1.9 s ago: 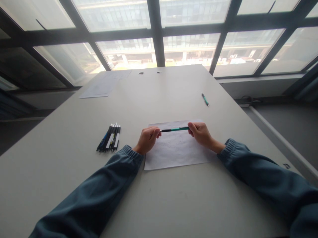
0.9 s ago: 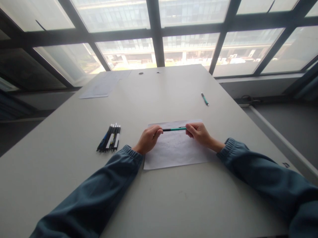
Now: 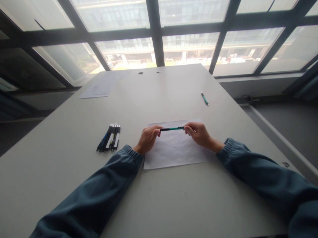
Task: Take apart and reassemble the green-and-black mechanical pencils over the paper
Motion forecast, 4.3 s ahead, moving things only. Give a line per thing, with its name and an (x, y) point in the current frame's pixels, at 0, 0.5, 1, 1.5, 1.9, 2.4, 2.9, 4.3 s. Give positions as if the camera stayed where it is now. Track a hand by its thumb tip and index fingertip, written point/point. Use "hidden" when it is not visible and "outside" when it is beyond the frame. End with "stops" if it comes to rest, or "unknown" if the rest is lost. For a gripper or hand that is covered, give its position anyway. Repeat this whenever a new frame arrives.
green-and-black pencil barrel: (174, 129) (176, 126) (176, 125) (177, 127) (178, 126) (178, 126) (177, 128) (180, 125)
left hand: (159, 129)/(162, 132) (161, 128)/(161, 127) (162, 129)/(162, 128) (162, 130)/(161, 136) (165, 132)/(163, 126) (163, 129)/(162, 129) (161, 129)/(160, 135) (163, 129)/(164, 128)
right hand: (184, 126)/(186, 133) (186, 125)/(187, 131) (184, 126)/(184, 124) (184, 127)/(184, 126) (185, 125)/(185, 124) (185, 126)/(185, 125) (184, 129)/(182, 127) (185, 125)/(185, 124)

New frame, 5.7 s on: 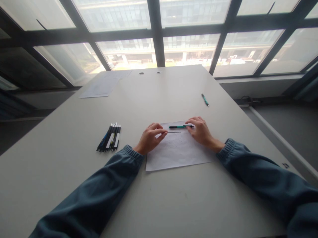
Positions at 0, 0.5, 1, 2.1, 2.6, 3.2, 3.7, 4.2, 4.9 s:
thin inner refill tube: (172, 132) (174, 132) (174, 132) (180, 132) (180, 133) (180, 133) (180, 133) (181, 132) (180, 130)
left hand: (167, 134)/(168, 133) (166, 133)/(168, 132) (166, 133)/(167, 132) (164, 132)/(164, 131) (161, 132)/(164, 129) (160, 131)/(164, 129) (166, 134)/(167, 132) stops
right hand: (188, 126)/(185, 125) (182, 133)/(181, 134) (182, 132)/(180, 132) (190, 130)/(189, 132) (190, 127)/(190, 130) (191, 127)/(190, 130) (190, 128)/(189, 130) stops

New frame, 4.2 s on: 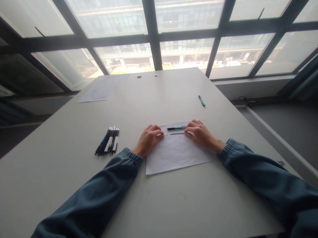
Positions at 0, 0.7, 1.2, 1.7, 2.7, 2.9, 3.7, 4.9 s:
left hand: (163, 136)/(164, 136) (164, 134)/(164, 134) (164, 134)/(165, 134) (167, 136)/(167, 136) (156, 136)/(158, 135) (160, 134)/(160, 133) (165, 134)/(165, 134) (168, 135)/(168, 136)

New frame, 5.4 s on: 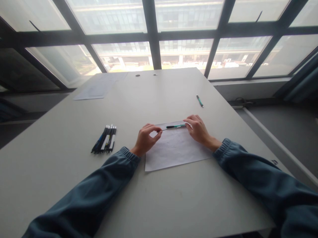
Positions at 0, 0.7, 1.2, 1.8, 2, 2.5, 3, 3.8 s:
green-and-black pencil barrel: (178, 126) (183, 123) (185, 121) (183, 124) (180, 127) (176, 129) (175, 130) (175, 133)
thin inner refill tube: (168, 129) (162, 124) (162, 123) (165, 125) (165, 129) hidden hidden hidden
left hand: (161, 132)/(162, 132) (155, 128)/(156, 129) (155, 128)/(155, 129) (157, 129)/(157, 130) (159, 131)/(160, 131) (163, 133)/(163, 131) stops
right hand: (186, 124)/(182, 122) (186, 124)/(185, 126) (188, 122)/(187, 123) (187, 124)/(185, 125) (184, 126)/(183, 127) (182, 129)/(180, 130) (181, 131)/(179, 131) (181, 133)/(178, 133)

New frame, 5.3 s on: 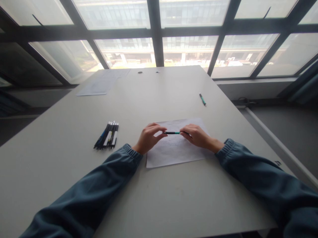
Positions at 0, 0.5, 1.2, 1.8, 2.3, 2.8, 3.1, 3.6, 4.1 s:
left hand: (168, 135)/(167, 131) (168, 136)/(167, 131) (169, 138)/(169, 127) (165, 132)/(160, 139) (167, 134)/(166, 133) (165, 131)/(164, 134) (165, 132)/(161, 139) (167, 134)/(166, 134) (168, 135)/(168, 128)

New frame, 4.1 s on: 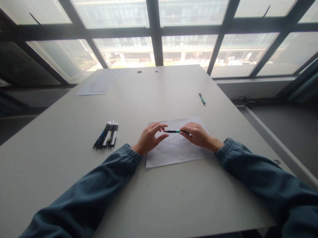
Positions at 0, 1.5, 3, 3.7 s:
green-and-black pencil barrel: (179, 132) (179, 132) (197, 125) (194, 122)
small silver cone tip: (165, 132) (166, 133) (190, 140) (179, 125)
left hand: (168, 134)/(168, 127) (167, 135)/(166, 135) stops
right hand: (180, 134)/(181, 134) (181, 133)/(181, 133) (199, 111)/(198, 115) (190, 118)/(192, 122)

